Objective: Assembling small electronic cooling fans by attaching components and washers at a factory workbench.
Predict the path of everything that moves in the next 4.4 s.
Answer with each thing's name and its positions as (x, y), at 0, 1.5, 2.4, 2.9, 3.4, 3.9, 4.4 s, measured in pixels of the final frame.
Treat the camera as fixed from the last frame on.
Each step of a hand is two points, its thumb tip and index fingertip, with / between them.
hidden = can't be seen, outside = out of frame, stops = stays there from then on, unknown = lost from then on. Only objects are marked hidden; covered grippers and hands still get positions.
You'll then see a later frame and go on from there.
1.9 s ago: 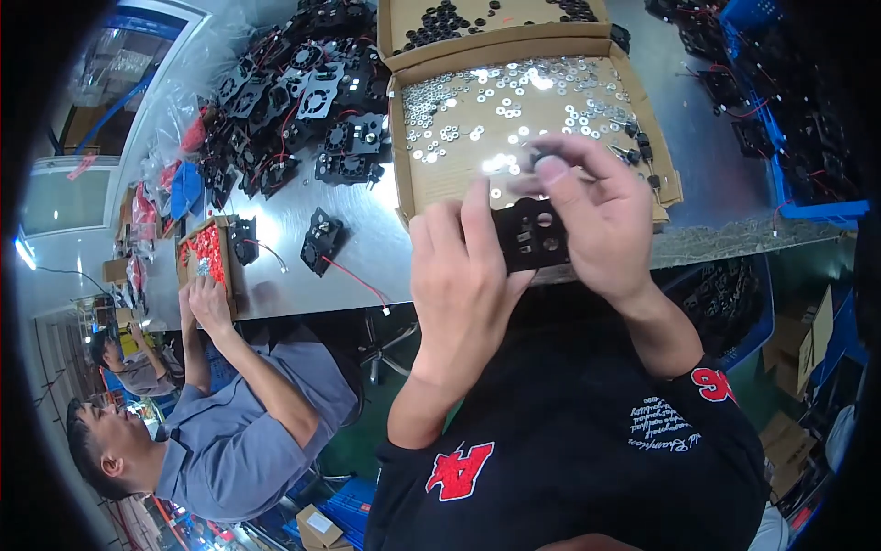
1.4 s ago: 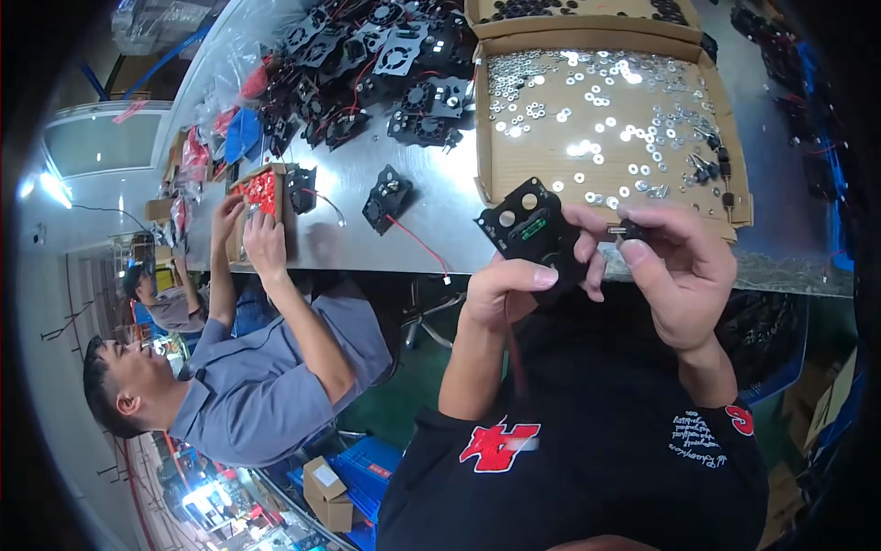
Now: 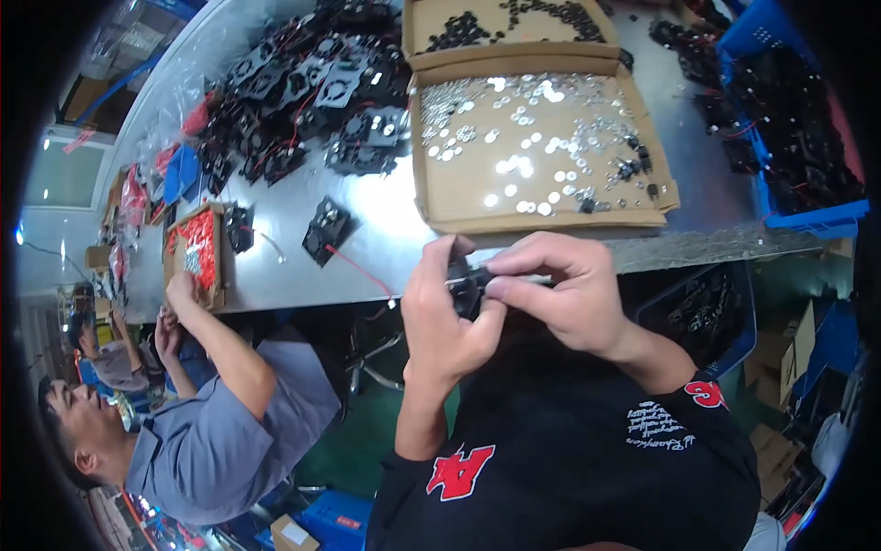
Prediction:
black cooling fan with bracket and red wire: (464, 282) (504, 290) (498, 250) (505, 247) (510, 247) (504, 246) (479, 253)
metal bolt with black roller: (472, 278) (500, 299) (500, 256) (506, 253) (513, 251) (504, 253) (483, 259)
left hand: (493, 288)/(467, 246) (521, 287)/(494, 254) (500, 263)/(470, 222) (488, 264)/(469, 243) (493, 261)/(474, 238) (522, 251)/(486, 209) (504, 253)/(477, 218)
right hand: (503, 289)/(496, 268) outside (546, 226)/(525, 203) (519, 260)/(497, 239) (550, 260)/(537, 227) (538, 243)/(530, 217) (537, 262)/(524, 231)

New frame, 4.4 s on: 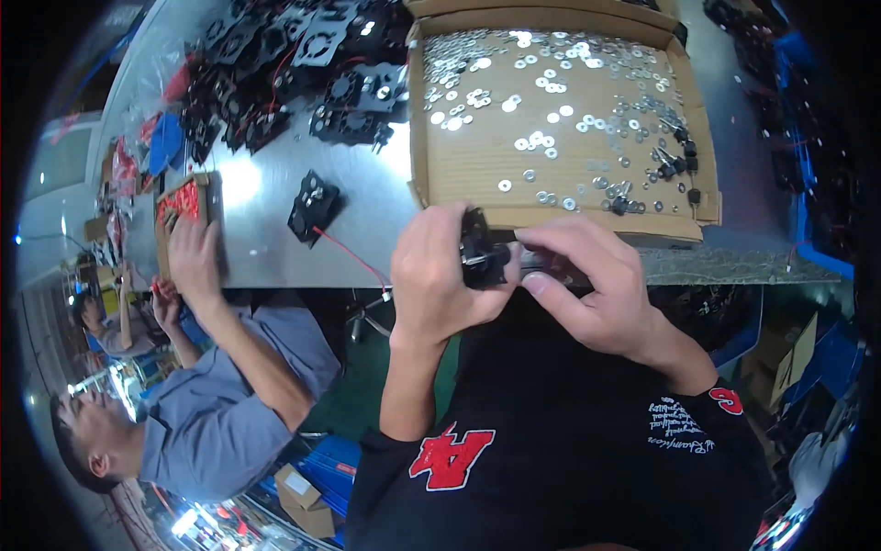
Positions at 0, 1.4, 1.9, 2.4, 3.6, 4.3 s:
black cooling fan with bracket and red wire: (480, 251) (517, 233) (518, 228) (520, 227) (529, 230) (488, 239)
metal bolt with black roller: (485, 258) (518, 239) hidden hidden hidden (488, 244)
left hand: (510, 249)/(480, 210) (509, 256)/(485, 219) (497, 256)/(482, 218) (494, 239)/(484, 224) (519, 253)/(492, 221) (509, 251)/(469, 211)
right hand: (548, 272)/(536, 236) (532, 229)/(521, 215) (515, 241)/(517, 227) (524, 253)/(518, 234) (496, 43)/(495, 30) (575, 121)/(559, 103)

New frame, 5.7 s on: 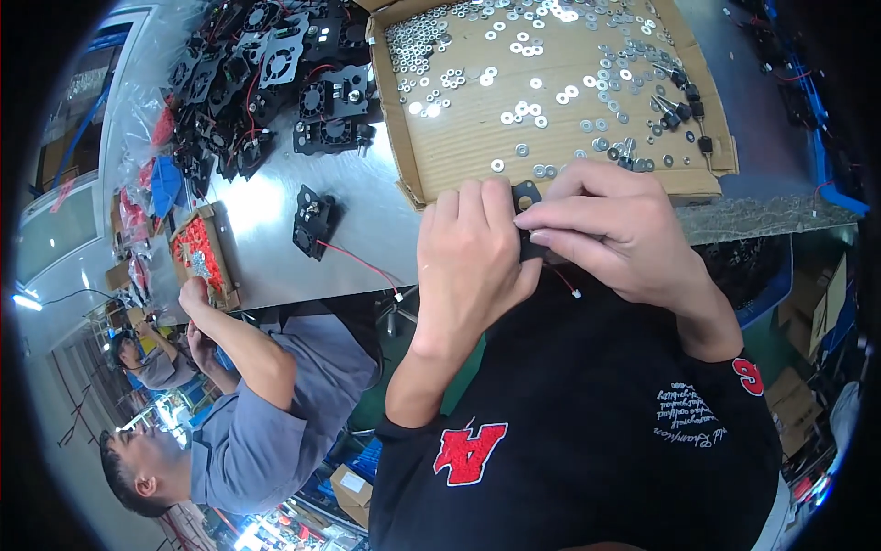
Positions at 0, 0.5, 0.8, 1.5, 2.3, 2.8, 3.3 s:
right hand: (551, 237)/(534, 217) (559, 235)/(543, 219) (559, 237)/(542, 223) (542, 237)/(523, 199) (539, 250)/(532, 201) (535, 237)/(529, 179) (534, 235)/(518, 191)

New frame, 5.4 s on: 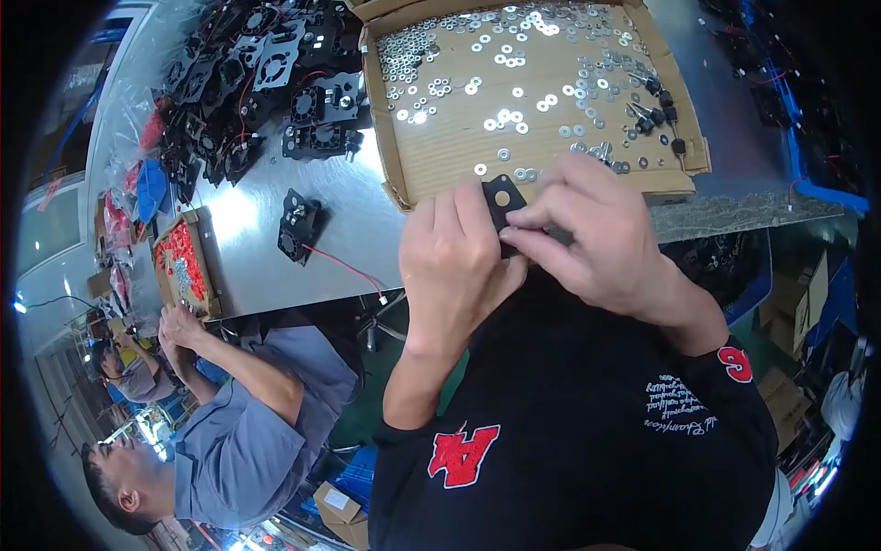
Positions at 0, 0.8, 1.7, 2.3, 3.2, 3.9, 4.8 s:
black cooling fan with bracket and red wire: (504, 214) (499, 218) (463, 258) (502, 247) (502, 279) (336, 222) (294, 236)
metal bolt with black roller: hidden hidden (483, 258) (507, 248) hidden hidden hidden
left hand: (501, 234)/(481, 188) (500, 238)/(479, 188) (514, 256)/(469, 216) (513, 263)/(483, 209) (515, 273)/(450, 189) (360, 207)/(311, 202) (519, 192)/(508, 202)
right hand: (527, 236)/(519, 207) (519, 261)/(508, 212) (578, 234)/(614, 164) (529, 277)/(504, 244) (531, 288)/(534, 274) (614, 198)/(617, 184) (645, 156)/(645, 140)

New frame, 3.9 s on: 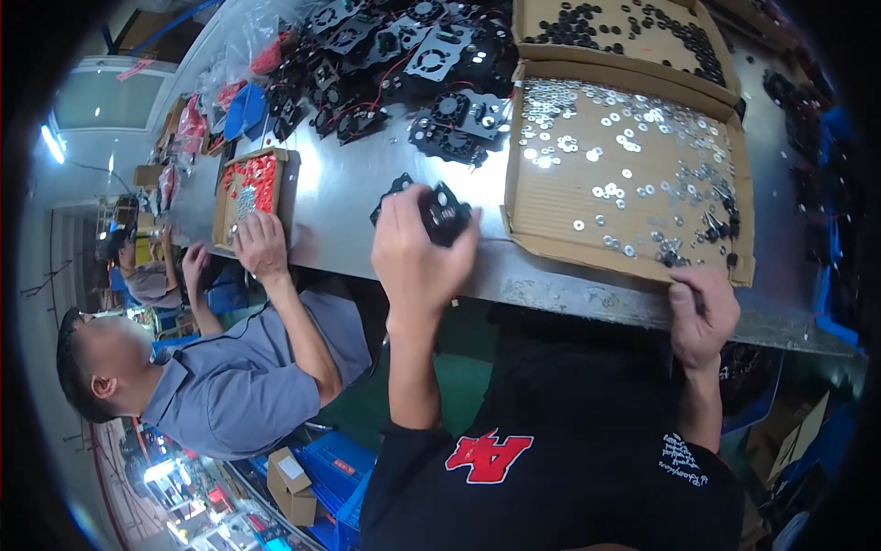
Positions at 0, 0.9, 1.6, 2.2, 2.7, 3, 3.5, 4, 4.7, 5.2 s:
black cooling fan with bracket and red wire: (442, 215) (395, 211) (395, 211) (395, 211) hidden hidden hidden hidden hidden hidden
black cooling fan with bracket and red wire: hidden hidden (769, 87) (738, 182) (598, 217) (562, 242) (507, 267) (524, 270) stops
left hand: (469, 211)/(430, 188) (602, 252)/(592, 257) (599, 247)/(591, 250) (665, 272)/(641, 205) (596, 217)/(587, 177) (621, 263)/(576, 204) (555, 272)/(522, 222) (553, 273)/(545, 229) unknown
right hand: (675, 282)/(680, 272) (708, 257)/(712, 244) (768, 104)/(781, 79) (729, 233)/(741, 109) (667, 262)/(652, 246) (654, 230)/(644, 216) (734, 183)/(737, 171) (724, 180)/(729, 168) (726, 246)/(729, 231) (729, 256)/(731, 244)

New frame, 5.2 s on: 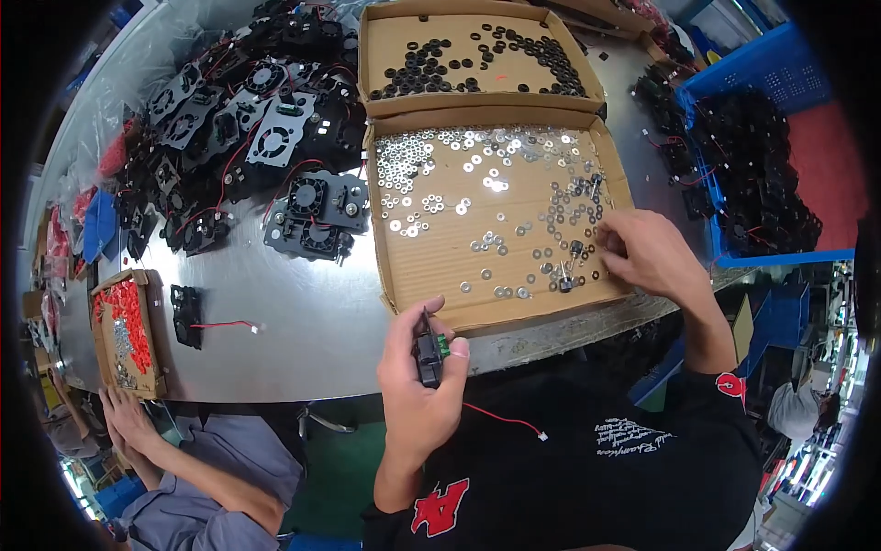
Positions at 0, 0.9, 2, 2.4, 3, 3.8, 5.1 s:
black cooling fan with bracket and red wire: (429, 354) (400, 360) (428, 358) (482, 366) (483, 405) (478, 405) (567, 385)
left hand: (458, 343)/(437, 299) (432, 379)/(411, 311) (459, 343)/(444, 324) (491, 346)/(478, 321) (446, 392)/(453, 365) (494, 403)/(490, 381) (583, 391)/(574, 383)
right hand: (617, 250)/(615, 238) (465, 63)/(465, 50) (428, 58)/(443, 50) (517, 346)/(527, 319) (533, 417)/(540, 413) (496, 412)/(509, 402) (555, 431)/(563, 421)

